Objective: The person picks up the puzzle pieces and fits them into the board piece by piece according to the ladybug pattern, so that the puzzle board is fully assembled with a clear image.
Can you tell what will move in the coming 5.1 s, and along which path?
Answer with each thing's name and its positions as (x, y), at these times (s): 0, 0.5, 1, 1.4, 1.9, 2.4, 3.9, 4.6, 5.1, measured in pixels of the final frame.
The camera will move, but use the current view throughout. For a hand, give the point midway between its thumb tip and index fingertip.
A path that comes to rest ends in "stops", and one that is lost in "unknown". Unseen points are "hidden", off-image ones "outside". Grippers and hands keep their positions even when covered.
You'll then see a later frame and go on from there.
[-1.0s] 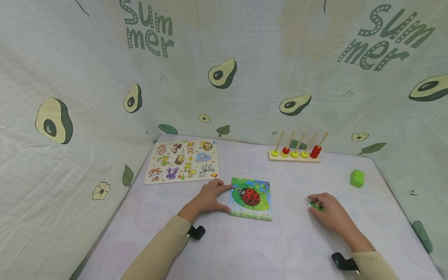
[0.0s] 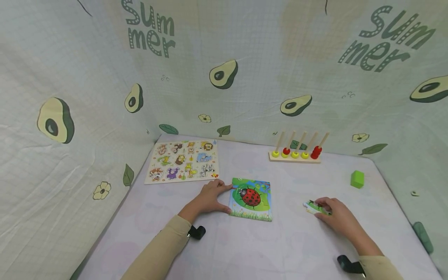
green and white puzzle piece with black ladybug legs: (314, 208) (311, 208) (305, 205) (296, 204) (280, 204) (260, 207) (251, 209) stops
right hand: (320, 212) (319, 210) (313, 206) (304, 205) (287, 205) (267, 208) (253, 214) stops

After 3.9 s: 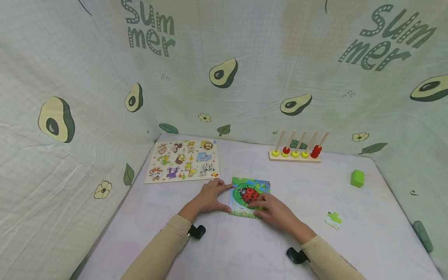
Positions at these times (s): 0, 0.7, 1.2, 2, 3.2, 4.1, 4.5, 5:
light green and white corner puzzle piece: (334, 220) (334, 220) (334, 220) (334, 220) (334, 219) (326, 213) (319, 210) (310, 209)
right hand: (253, 214) (252, 215) (252, 215) (272, 204) (336, 217) (332, 214) (325, 209) (315, 206)

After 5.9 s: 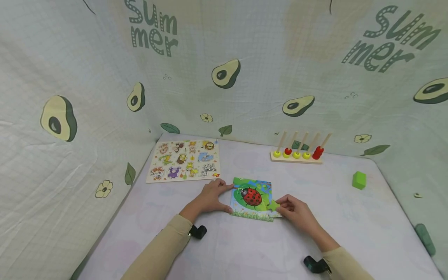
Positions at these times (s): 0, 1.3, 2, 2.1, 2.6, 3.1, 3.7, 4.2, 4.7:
light green and white corner puzzle piece: (276, 209) (264, 209) stops
right hand: (280, 209) (265, 215) stops

